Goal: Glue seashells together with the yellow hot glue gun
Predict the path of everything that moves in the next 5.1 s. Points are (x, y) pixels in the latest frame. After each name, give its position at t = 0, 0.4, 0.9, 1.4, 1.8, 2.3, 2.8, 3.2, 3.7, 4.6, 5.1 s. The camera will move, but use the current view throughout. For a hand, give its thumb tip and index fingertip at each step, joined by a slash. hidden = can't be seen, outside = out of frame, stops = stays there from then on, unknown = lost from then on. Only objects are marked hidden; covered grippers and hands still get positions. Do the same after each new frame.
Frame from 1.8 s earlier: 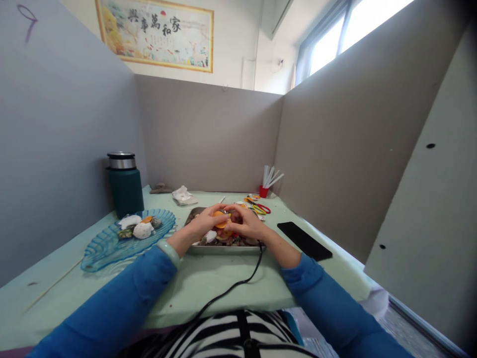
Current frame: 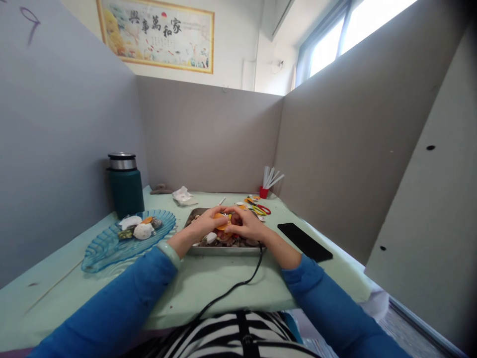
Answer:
left hand: (233, 219)/(233, 213) (233, 220)/(233, 214) (233, 220)/(233, 215) (233, 220)/(233, 215) (234, 219)/(234, 215) (233, 220)/(233, 216) (233, 220)/(231, 221) (233, 220)/(231, 220) (233, 221)/(232, 221) (233, 218)/(228, 222) (231, 219)/(226, 221)

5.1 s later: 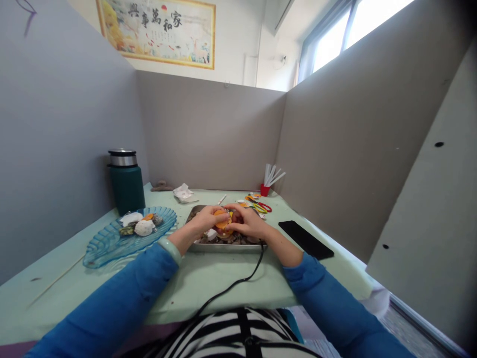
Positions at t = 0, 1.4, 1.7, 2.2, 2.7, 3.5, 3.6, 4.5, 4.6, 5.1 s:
left hand: (233, 216)/(228, 219) (234, 216)/(231, 222) (235, 218)/(231, 222) (234, 219)/(232, 223) (234, 217)/(232, 222) (234, 218)/(231, 222) (235, 217)/(231, 222) (235, 226)/(227, 230) (233, 222)/(226, 226) (231, 219)/(225, 223)

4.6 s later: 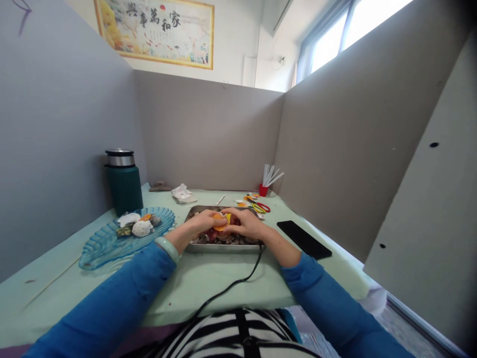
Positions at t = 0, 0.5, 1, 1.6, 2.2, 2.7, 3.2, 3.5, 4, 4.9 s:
left hand: (231, 222)/(225, 226) (229, 219)/(224, 223) (232, 218)/(230, 218) (229, 211)/(224, 215) (229, 210)/(225, 214) (228, 212)/(226, 212) (229, 213)/(225, 216) (229, 213)/(228, 213) (229, 211)/(227, 211) (227, 216)/(231, 208)
right hand: (224, 230)/(221, 214) (226, 225)/(220, 209) (229, 218)/(223, 204) (236, 204)/(234, 206) (229, 212)/(230, 214) (230, 214)/(230, 217) (230, 214)/(228, 212) (231, 212)/(230, 213) (229, 214)/(229, 215) (234, 208)/(234, 212)

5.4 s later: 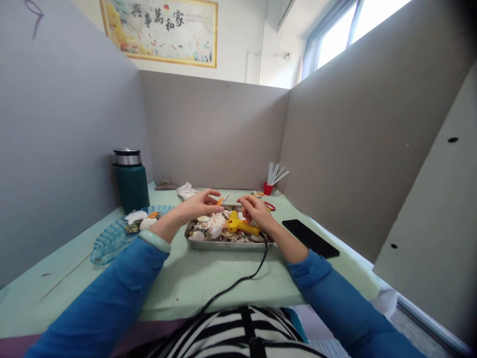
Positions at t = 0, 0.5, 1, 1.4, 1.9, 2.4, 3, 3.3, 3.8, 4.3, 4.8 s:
orange scallop shell piece: (219, 202) (137, 224) stops
yellow hot glue gun: (238, 224) (238, 224) (238, 224) (238, 224) (238, 224) (238, 218) (245, 195) (248, 195) stops
left hand: (224, 207)/(221, 197) (148, 215)/(135, 215) (210, 219)/(214, 215) (207, 225)/(212, 222) (207, 217)/(211, 218) (208, 217)/(214, 217) (211, 221)/(217, 222) (208, 215)/(212, 216) (212, 236)/(215, 237) (212, 222)/(216, 223) (225, 239)/(229, 241)
right hand: (241, 200)/(239, 204) (241, 201)/(238, 209) (241, 201)/(238, 210) (242, 209)/(247, 215) (240, 217)/(247, 219) (244, 225)/(251, 221) (253, 200)/(247, 203) (254, 200)/(245, 200) (250, 199)/(247, 207) (246, 205)/(247, 209) (246, 205)/(246, 210)

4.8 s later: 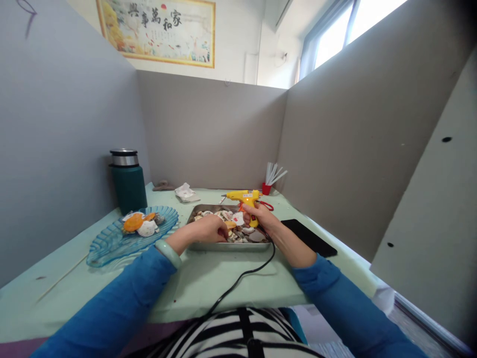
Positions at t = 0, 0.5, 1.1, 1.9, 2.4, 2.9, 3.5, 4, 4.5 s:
yellow hot glue gun: (247, 199) (246, 199) (249, 196) (257, 194) (257, 194) (257, 193) (257, 193) (253, 194) (246, 198)
small orange and cream shell: (230, 225) (230, 225) (232, 225) (228, 216) (246, 230) stops
left hand: (224, 240)/(227, 242) (228, 241)/(232, 243) (228, 233)/(231, 235) (223, 223)/(225, 220) (224, 226)/(228, 228) (222, 229)/(228, 231) (228, 219)/(235, 218) (237, 216)/(237, 214) (242, 217)/(239, 218)
right hand: (244, 206)/(244, 210) (244, 206)/(244, 211) (246, 203)/(246, 207) (252, 197)/(249, 201) (252, 197)/(250, 200) (252, 197)/(250, 200) (253, 197)/(250, 200) (247, 202)/(247, 203) (240, 210)/(241, 211)

